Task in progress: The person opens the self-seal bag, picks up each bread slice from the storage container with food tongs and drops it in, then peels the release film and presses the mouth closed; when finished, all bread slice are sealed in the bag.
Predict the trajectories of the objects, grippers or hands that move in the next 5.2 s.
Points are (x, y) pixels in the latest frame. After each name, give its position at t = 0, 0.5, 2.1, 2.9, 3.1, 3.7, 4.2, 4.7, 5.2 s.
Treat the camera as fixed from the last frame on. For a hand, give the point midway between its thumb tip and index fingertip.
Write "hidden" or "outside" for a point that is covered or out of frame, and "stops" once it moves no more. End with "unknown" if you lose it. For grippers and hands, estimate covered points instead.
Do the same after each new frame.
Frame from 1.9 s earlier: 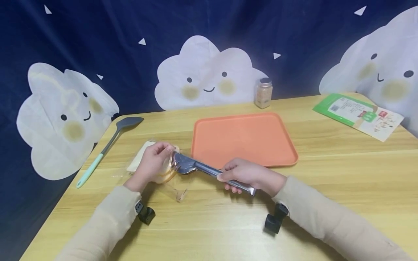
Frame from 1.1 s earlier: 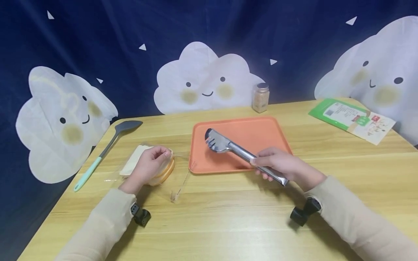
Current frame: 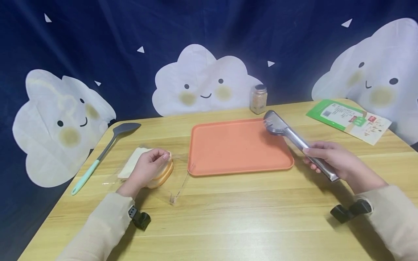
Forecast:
metal food tongs: (299, 142) (313, 137) (317, 145) stops
left hand: (166, 157) (167, 157) (163, 153) (167, 137) (172, 135) (190, 139) (190, 154) (187, 160) (188, 167)
right hand: (303, 152) (315, 145) (326, 137) (266, 134) (253, 138) (220, 152) (202, 158) (194, 163) (193, 164)

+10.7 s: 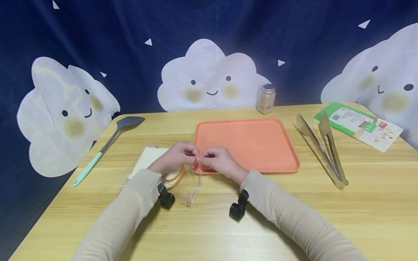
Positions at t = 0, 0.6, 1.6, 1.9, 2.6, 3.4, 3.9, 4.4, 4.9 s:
clear self-seal bag with bread slices: (164, 170) (164, 169) (163, 169) (163, 170) (163, 170) (163, 169) (164, 169) (166, 164) (168, 159)
thin clear release film strip: (198, 182) (198, 181) (196, 181) (196, 181) (196, 181) (198, 180) (197, 176) (197, 164) (198, 154)
left hand: (196, 161) (194, 161) (191, 159) (191, 159) (192, 159) (195, 160) (191, 155) (189, 145) (185, 138)
right hand: (200, 162) (201, 163) (201, 159) (201, 160) (199, 160) (202, 162) (205, 160) (208, 156) (215, 153)

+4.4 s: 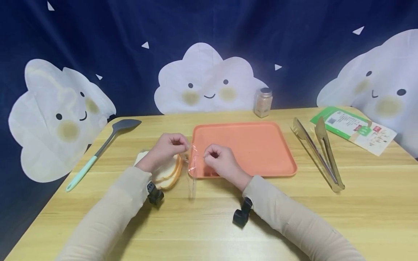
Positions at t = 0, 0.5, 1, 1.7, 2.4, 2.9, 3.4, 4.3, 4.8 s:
clear self-seal bag with bread slices: (163, 168) (164, 163) (163, 159) (163, 156) (164, 152) (165, 150) (163, 148) (163, 145) (162, 144)
thin clear release film strip: (194, 168) (195, 158) (201, 148) (210, 143) (219, 134) (225, 131) (233, 129) (238, 127) (257, 164)
left hand: (186, 149) (182, 141) (173, 131) (165, 123) (160, 114) (155, 109) (144, 106) (136, 105) (133, 106)
right hand: (205, 160) (212, 157) (223, 154) (236, 151) (251, 143) (258, 140) (267, 136) (280, 134) (275, 146)

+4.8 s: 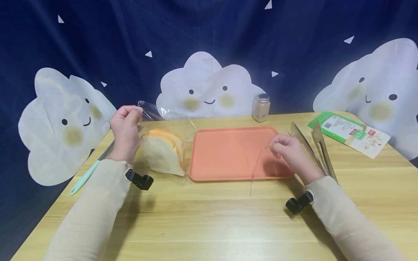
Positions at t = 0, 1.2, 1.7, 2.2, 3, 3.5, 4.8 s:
clear self-seal bag with bread slices: (164, 146) (165, 144) (165, 145) (164, 145) (164, 146) (163, 146) (205, 146)
thin clear release film strip: (255, 165) (265, 179) (253, 187) stops
left hand: (137, 110) (140, 111) (138, 110) (137, 111) (136, 114) (131, 113) (164, 104)
right hand: (273, 148) (296, 175) (303, 161) (247, 150) (181, 134) (184, 130) (241, 115)

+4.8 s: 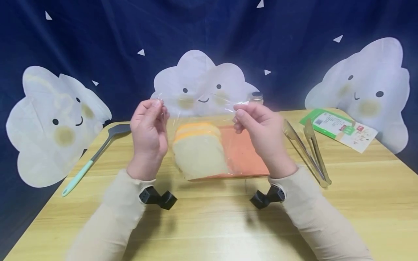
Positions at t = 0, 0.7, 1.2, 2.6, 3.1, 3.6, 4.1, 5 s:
clear self-seal bag with bread slices: (199, 143) (208, 141) (220, 155) (202, 141) (202, 138) (205, 132) (208, 137) (203, 141)
left hand: (157, 102) (181, 106) (197, 113) (175, 99) (170, 96) (163, 95) (170, 100) (165, 96)
right hand: (235, 112) (223, 116) (214, 121) (224, 159) (225, 150) (238, 138) (236, 135) (234, 142)

